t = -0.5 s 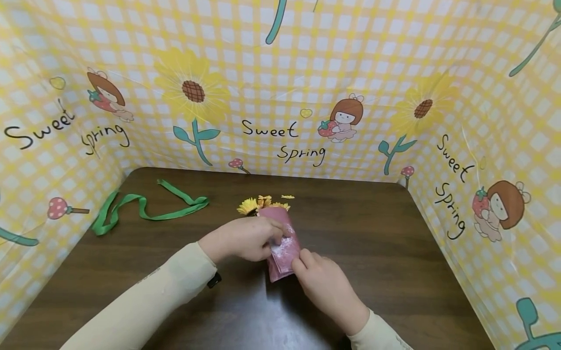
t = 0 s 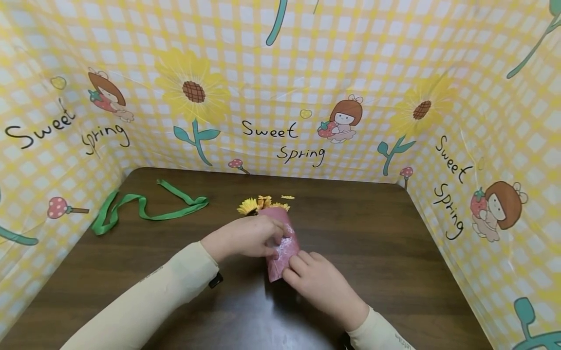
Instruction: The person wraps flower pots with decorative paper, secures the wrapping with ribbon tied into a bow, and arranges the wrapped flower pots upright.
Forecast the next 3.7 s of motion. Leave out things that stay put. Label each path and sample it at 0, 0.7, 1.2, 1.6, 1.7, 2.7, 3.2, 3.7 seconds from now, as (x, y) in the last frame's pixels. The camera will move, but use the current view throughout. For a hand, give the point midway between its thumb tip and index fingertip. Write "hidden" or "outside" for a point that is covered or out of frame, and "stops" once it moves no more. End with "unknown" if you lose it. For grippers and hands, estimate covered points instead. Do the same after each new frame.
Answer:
right hand: (285, 269) (301, 261) (302, 266) (300, 263) (300, 264) (264, 271) (263, 279) (276, 233)

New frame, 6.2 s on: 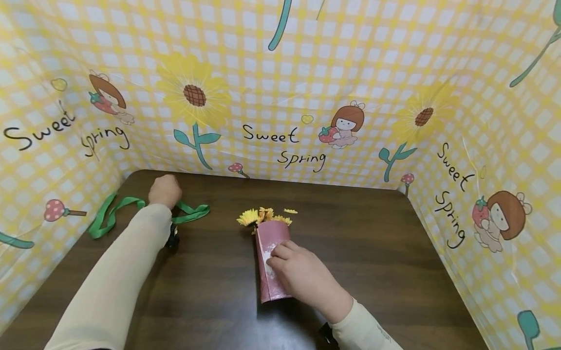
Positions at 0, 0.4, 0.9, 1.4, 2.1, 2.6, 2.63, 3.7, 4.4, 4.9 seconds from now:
yellow flowers wrapped in pink paper: (273, 247) (273, 247) (275, 245) (276, 247) (279, 255) (279, 255) (279, 255) (281, 255) stops
green ribbon: (139, 204) (144, 209) (180, 212) (187, 212) (187, 212) (189, 211) (189, 211) (230, 219) (234, 216) (238, 217)
left hand: (170, 191) (230, 154) (296, 189) (261, 256) (265, 265) (264, 268) (264, 268) (264, 270) (265, 263) (268, 259)
right hand: (265, 263) (266, 263) (266, 263) (264, 265) (277, 244) (301, 197) (301, 197) (349, 167) (330, 219) (287, 243)

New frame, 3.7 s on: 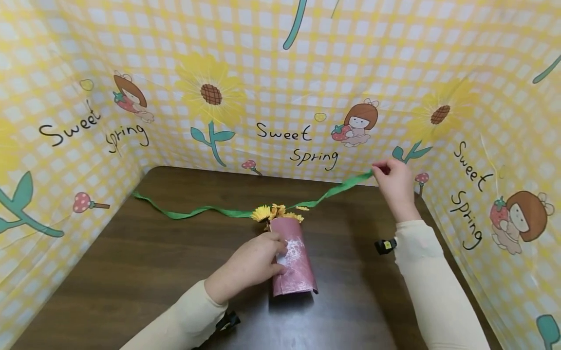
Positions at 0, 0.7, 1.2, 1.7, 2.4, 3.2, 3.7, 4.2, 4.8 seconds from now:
yellow flowers wrapped in pink paper: (293, 251) (293, 250) (294, 249) (294, 249) (292, 252) (279, 202) (275, 203) (274, 203) (278, 206)
green ribbon: (244, 215) (247, 212) (251, 213) (251, 213) (251, 213) (251, 213) (251, 213) (251, 213) (336, 225)
left hand: (276, 264) (277, 258) (280, 254) (278, 250) (274, 257) (263, 208) (260, 209) (253, 201) (259, 212)
right hand: (362, 166) (341, 217) (299, 239) (295, 254) (292, 258) (276, 209) (272, 209) (274, 206) (278, 209)

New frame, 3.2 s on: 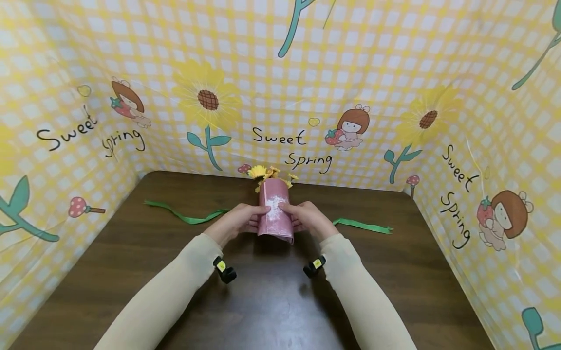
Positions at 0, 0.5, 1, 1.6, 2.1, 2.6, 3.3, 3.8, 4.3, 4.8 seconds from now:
yellow flowers wrapped in pink paper: (275, 204) (271, 206) (269, 206) (273, 209) (281, 235) (289, 246) (282, 246) stops
green ribbon: (219, 213) (219, 213) (219, 213) (330, 226) (232, 231) (234, 238) (259, 259) (260, 254) (260, 252) (261, 248)
left hand: (260, 211) (256, 212) (250, 204) (255, 214) (265, 242) (269, 255) (258, 245) (186, 219) unknown
right hand: (272, 211) (268, 212) (270, 208) (273, 212) (282, 236) (290, 247) (277, 254) stops

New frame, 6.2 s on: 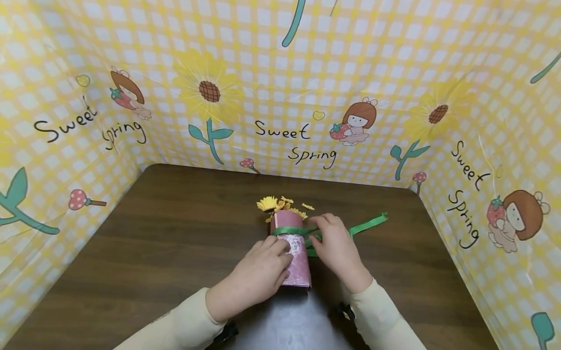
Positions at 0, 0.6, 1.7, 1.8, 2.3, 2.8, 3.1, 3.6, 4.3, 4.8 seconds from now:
yellow flowers wrapped in pink paper: (293, 244) (294, 244) (293, 246) (294, 245) (294, 247) (298, 255) (294, 247) stops
green ribbon: (291, 230) (305, 231) (311, 246) (311, 246) (309, 244) (256, 241) (289, 235) (293, 235) (296, 237) (299, 234)
left hand: (280, 266) (279, 265) (280, 264) (281, 265) (281, 266) (280, 265) (281, 263) (281, 252) (282, 242) (282, 247)
right hand: (299, 232) (335, 229) (345, 233) (349, 235) (319, 197) (244, 217) (271, 218) (300, 239) (299, 250) (302, 233)

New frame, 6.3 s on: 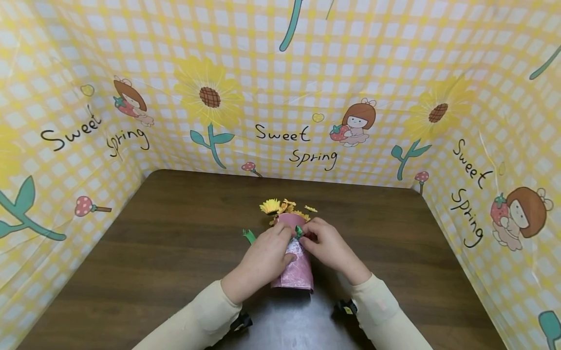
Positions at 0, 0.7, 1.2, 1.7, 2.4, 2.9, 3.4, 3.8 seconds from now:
right hand: (290, 238) (289, 242) (293, 234) (296, 233) (298, 234) (299, 232) stops

